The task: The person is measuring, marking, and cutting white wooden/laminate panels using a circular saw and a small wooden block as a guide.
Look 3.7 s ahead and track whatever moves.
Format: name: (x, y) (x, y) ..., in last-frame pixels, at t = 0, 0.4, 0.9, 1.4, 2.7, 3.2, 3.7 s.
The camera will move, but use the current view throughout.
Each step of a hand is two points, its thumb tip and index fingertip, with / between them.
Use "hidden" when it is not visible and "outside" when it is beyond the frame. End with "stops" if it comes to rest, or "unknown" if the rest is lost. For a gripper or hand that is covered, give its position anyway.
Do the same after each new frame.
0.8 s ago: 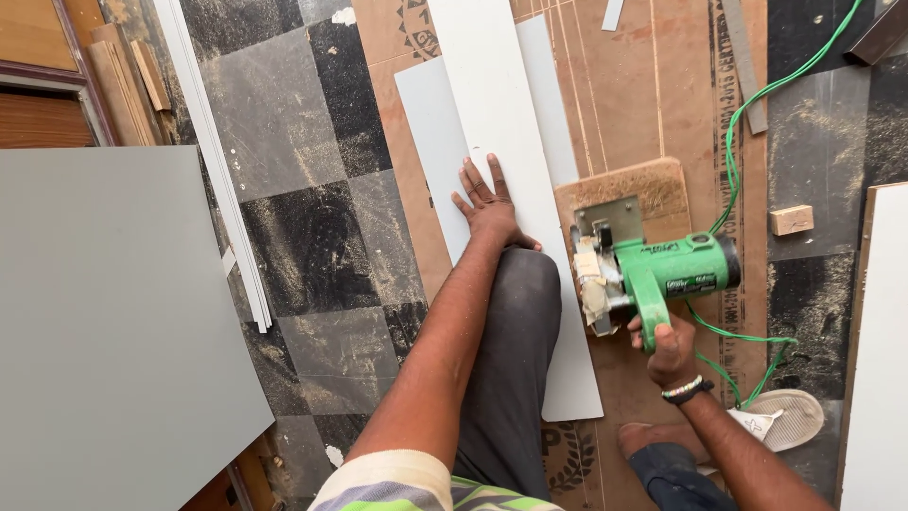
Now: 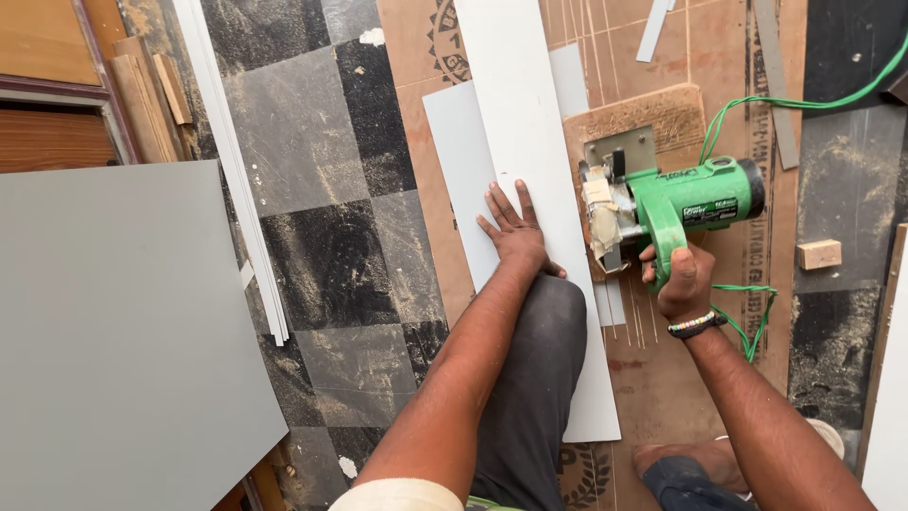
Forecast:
green circular saw: (664, 196) (659, 128) (661, 1) outside (802, 172) stops
thin laminate strip: (614, 301) (614, 301) (614, 301) (614, 301) (600, 202) (627, 274) hidden
left hand: (565, 277)/(511, 183) (564, 272)/(511, 181) (566, 274)/(513, 183) (559, 272)/(511, 178) (564, 269)/(513, 177) (562, 204)/(514, 155) (544, 153)/(500, 136)
right hand: (683, 248)/(647, 256) (681, 171)/(639, 186) (677, 22)/(629, 62) outside (609, 313)/(626, 305) (650, 391)/(660, 380) unknown

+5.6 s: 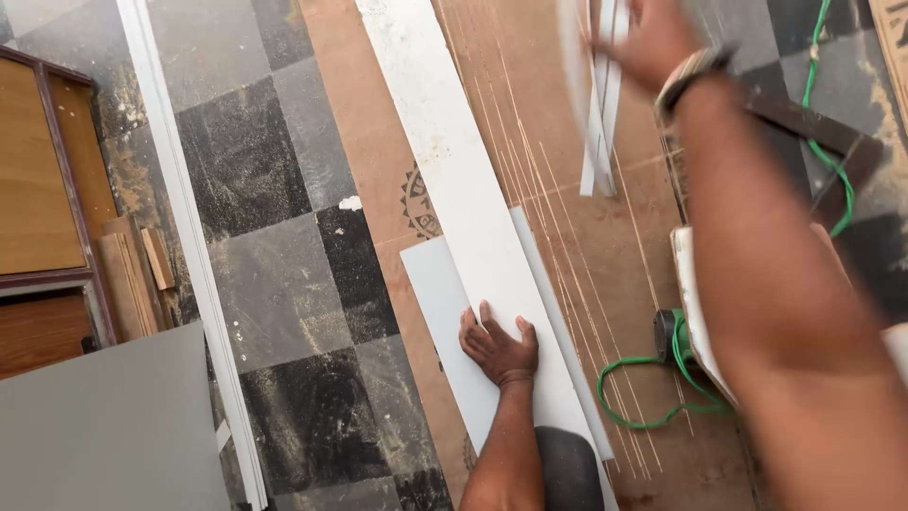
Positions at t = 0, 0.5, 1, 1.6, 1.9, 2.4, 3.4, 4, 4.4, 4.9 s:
thin laminate strip: (579, 85) (526, 81) (542, 67) hidden hidden hidden hidden hidden hidden hidden
bunch of thin laminate strips: (604, 106) (604, 106) (599, 72) (597, 55) (594, 53) (588, 133) (575, 293) (451, 246) (420, 293) (274, 279)
left hand: (517, 321)/(481, 303) (516, 322)/(481, 304) (516, 321)/(480, 303) (515, 319)/(480, 301) (516, 320)/(480, 301) (513, 320)/(477, 303) (553, 364)/(521, 338) (514, 427)/(512, 425) outside (305, 503)/(289, 497)
right hand: (589, 70)/(626, 34) (577, 156)/(625, 136) (571, 160)/(623, 145) (590, 156)/(617, 145) (590, 162)/(616, 153) (567, 246)/(568, 247) outside outside/(641, 481) (603, 483)/(603, 453) (566, 435)/(574, 402)

